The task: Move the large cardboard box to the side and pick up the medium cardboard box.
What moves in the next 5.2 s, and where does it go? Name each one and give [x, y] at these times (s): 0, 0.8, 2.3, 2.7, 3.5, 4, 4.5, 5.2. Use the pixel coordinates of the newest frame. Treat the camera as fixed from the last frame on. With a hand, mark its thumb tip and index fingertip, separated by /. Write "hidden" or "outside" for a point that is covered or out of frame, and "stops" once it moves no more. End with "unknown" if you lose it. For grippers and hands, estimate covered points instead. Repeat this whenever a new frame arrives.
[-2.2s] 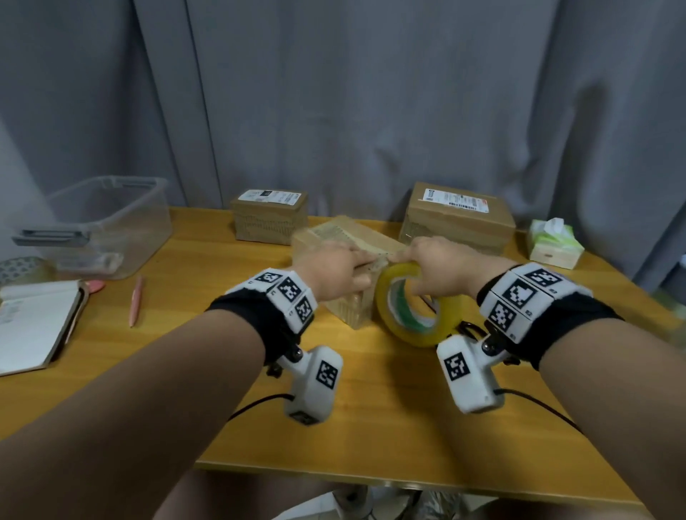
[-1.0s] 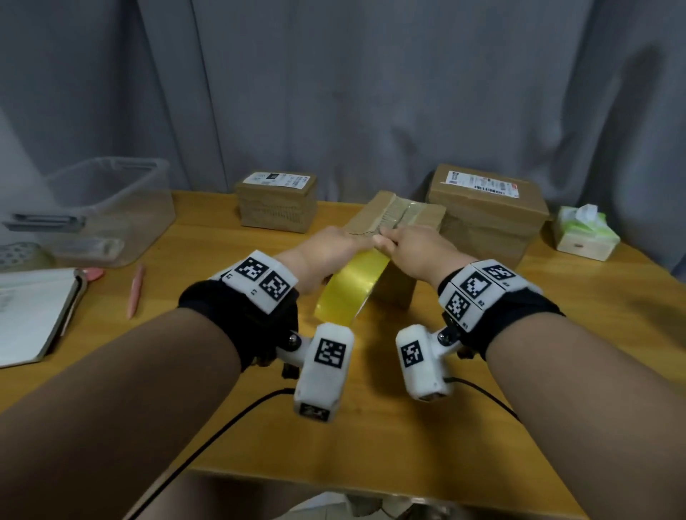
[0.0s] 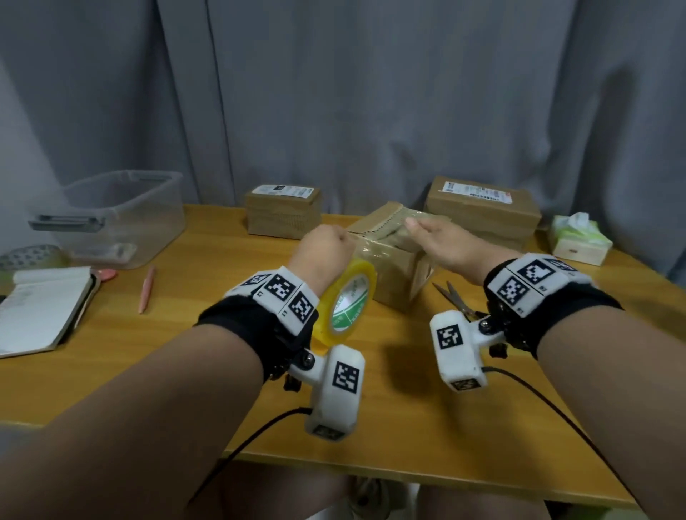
medium cardboard box: [392, 253] [399, 256] [399, 256] [399, 256] [401, 236] [399, 251] [388, 266] [388, 266]
yellow tape roll: [344, 302] [347, 300] [335, 292] [336, 291] [334, 289] [334, 290] [337, 290] [322, 304]
black-handled scissors: [463, 307] [465, 311] [422, 280] [419, 276] [416, 277] [403, 273] [409, 275] [413, 314]
left hand: [348, 237]/[348, 248] [351, 241]/[352, 256] [358, 250]/[358, 252] [365, 247]/[356, 262] [359, 247]/[356, 253] [362, 249]/[359, 256] [363, 255]/[353, 259] [347, 249]/[351, 254]
right hand: [404, 218]/[396, 224] [461, 320]/[482, 325] [418, 278]/[415, 301] [421, 270]/[414, 301] [402, 264]/[410, 300] [390, 263]/[398, 298] [393, 277]/[407, 295] [401, 335]/[422, 318]

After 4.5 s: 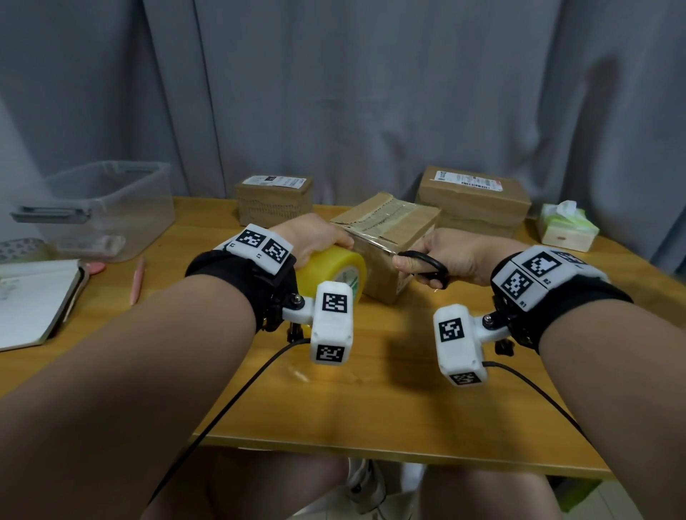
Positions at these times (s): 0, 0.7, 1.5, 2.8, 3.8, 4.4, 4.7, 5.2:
medium cardboard box: [388, 242] [388, 242] [388, 242] [388, 242] [374, 241] [382, 237] [390, 238] [385, 243]
yellow tape roll: [331, 278] [317, 291] [315, 298] [322, 298] [288, 243] [267, 251] stops
black-handled scissors: [403, 261] [408, 300] [398, 313] stops
left hand: [357, 242]/[346, 247] [341, 236]/[345, 241] [343, 245]/[329, 242] [360, 246]/[347, 246] [311, 205]/[301, 203] [365, 205]/[362, 209] [411, 241]/[389, 234] [372, 245]/[367, 225]
right hand: [387, 262]/[401, 281] [396, 320]/[415, 304] [332, 239]/[340, 246] [356, 208]/[363, 214] [385, 215]/[384, 209] [391, 223]/[371, 225] [406, 206]/[391, 204] [411, 228]/[408, 210]

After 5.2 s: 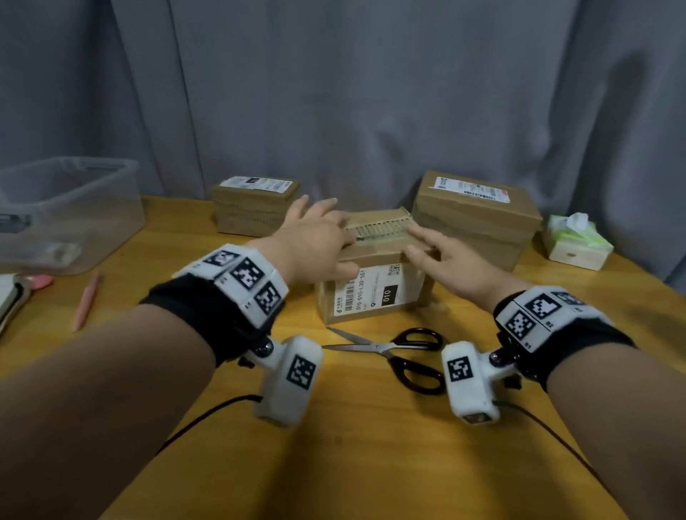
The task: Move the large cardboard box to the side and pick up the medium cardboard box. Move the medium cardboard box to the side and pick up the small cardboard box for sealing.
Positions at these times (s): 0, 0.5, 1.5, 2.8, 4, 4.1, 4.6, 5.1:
medium cardboard box: [375, 266] [368, 264] [350, 210] [379, 208] stops
small cardboard box: [255, 206] [255, 206] [255, 206] [257, 203] [316, 224] [327, 244] [346, 274] [368, 268]
black-handled scissors: [388, 351] [388, 351] [388, 351] [388, 351] [388, 351] [388, 351] [466, 359] [480, 366]
left hand: [360, 266]/[356, 241] [337, 264]/[302, 234] [316, 190]/[317, 176] [241, 178]/[217, 178] [263, 200]/[246, 184] [270, 221]/[272, 202] [297, 234]/[311, 212] [330, 249]/[316, 241]
right hand: [406, 248]/[403, 224] [405, 281]/[408, 272] [386, 202]/[379, 177] [286, 184]/[285, 186] [355, 285]/[365, 248] [375, 308]/[383, 273] [458, 340]/[442, 334] [398, 294]/[427, 245]

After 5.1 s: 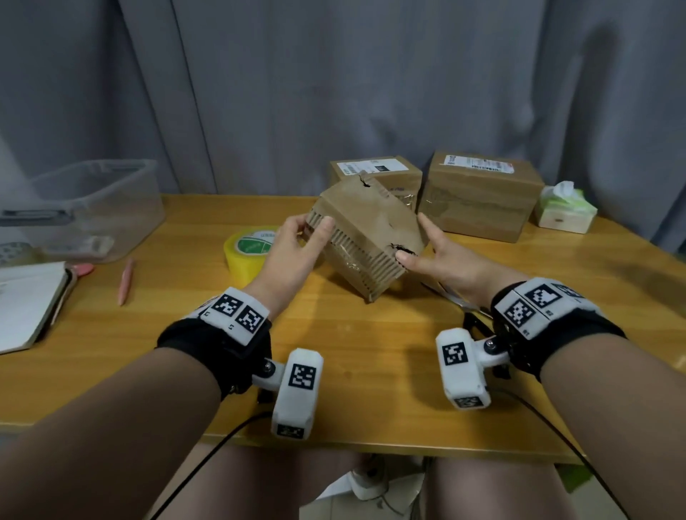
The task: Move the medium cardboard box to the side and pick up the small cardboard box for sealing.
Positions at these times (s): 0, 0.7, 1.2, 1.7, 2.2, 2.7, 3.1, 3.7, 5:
small cardboard box: [367, 236] [389, 275] [382, 269] [380, 271] [376, 268] [387, 266] [397, 270] [395, 269] [414, 270]
yellow tape roll: [255, 255] [255, 255] [255, 255] [255, 255] [255, 255] [282, 252] [293, 220] [286, 238] [308, 267]
left hand: [331, 216]/[320, 214] [360, 249]/[371, 252] [339, 238]/[351, 234] [347, 238]/[348, 252] [328, 223]/[324, 236] [287, 247]/[278, 238] [278, 185]/[274, 202] [288, 190]/[279, 219] [350, 212]/[316, 237]
right hand: [393, 254]/[418, 213] [394, 239]/[396, 224] [393, 235]/[392, 231] [388, 234]/[394, 226] [367, 229]/[392, 220] [391, 232]/[412, 215] [392, 211]/[409, 197] [364, 282]/[363, 232] [390, 207]/[415, 226]

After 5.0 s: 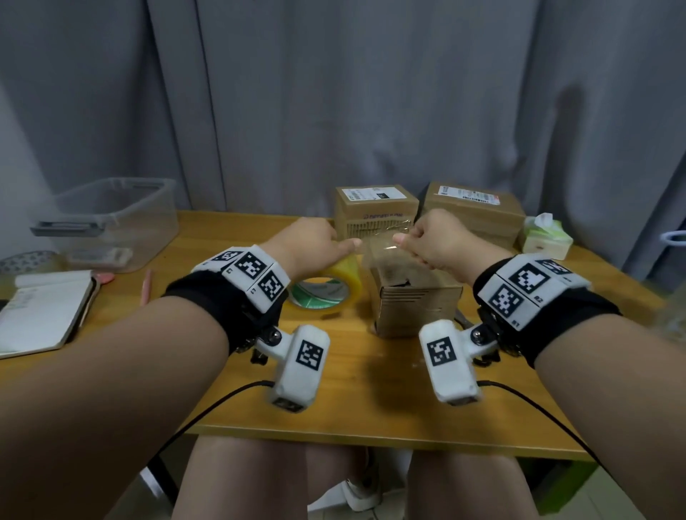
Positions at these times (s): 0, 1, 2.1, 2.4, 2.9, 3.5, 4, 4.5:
small cardboard box: [413, 287] [413, 289] [408, 288] [406, 286] [382, 280] [383, 282] [378, 281] [377, 282]
yellow tape roll: [323, 282] [349, 299] [339, 295] [338, 292] [317, 296] [315, 306] [312, 314] [299, 315]
left hand: [359, 236]/[328, 256] [386, 265]/[363, 261] [366, 250]/[353, 264] [368, 280]/[358, 254] [354, 277]/[341, 256] [352, 281]/[350, 263] [356, 293]/[357, 281] [339, 298]/[339, 284]
right hand: [393, 232]/[415, 250] [408, 238]/[412, 225] [372, 262]/[397, 260] [370, 267]/[396, 262] [350, 270]/[370, 251] [357, 271]/[376, 268] [352, 277]/[383, 243] [351, 278]/[380, 245]

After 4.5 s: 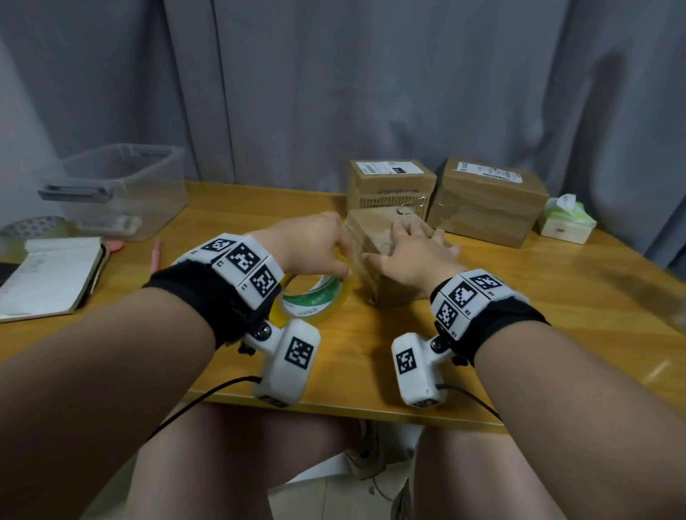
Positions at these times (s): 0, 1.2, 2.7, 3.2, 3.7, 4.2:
small cardboard box: [392, 257] [399, 259] [415, 258] [413, 257] [421, 257] [421, 257]
yellow tape roll: [313, 287] [319, 288] [337, 281] [335, 285] [339, 282] [347, 277]
black-handled scissors: hidden [482, 308] [423, 226] [419, 229] [461, 286] [433, 333]
left hand: [353, 272]/[353, 258] [363, 262]/[358, 256] [381, 262]/[376, 253] [386, 248]/[356, 264] [374, 254]/[356, 257] [376, 259]/[362, 257]
right hand: [365, 253]/[396, 220] [488, 324]/[499, 314] [410, 249]/[429, 222] [410, 252]/[423, 226] [423, 268]/[438, 309] [394, 310]/[408, 351]

